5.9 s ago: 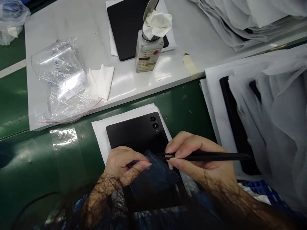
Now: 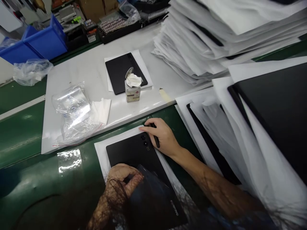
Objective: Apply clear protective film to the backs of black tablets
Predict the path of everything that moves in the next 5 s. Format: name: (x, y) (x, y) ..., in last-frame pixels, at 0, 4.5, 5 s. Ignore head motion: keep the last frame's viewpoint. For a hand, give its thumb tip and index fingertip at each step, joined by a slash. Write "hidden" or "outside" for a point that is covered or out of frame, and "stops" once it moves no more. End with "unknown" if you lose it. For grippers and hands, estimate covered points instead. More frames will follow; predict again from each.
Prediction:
crumpled white cleaning wipe: (134, 80) (147, 132) (137, 136)
black tweezers: (155, 136) (165, 142) (156, 147)
right hand: (147, 127)/(136, 129) (152, 130)/(151, 136) (141, 134)/(140, 137)

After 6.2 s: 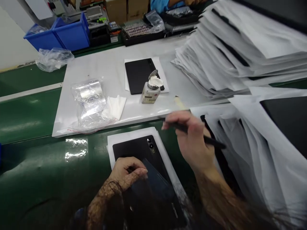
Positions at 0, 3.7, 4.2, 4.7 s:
black tweezers: (196, 134) (168, 158) (168, 154) (198, 163)
right hand: (184, 118)/(162, 119) (152, 146)/(151, 147) (154, 142)/(149, 140) (180, 161)/(175, 161)

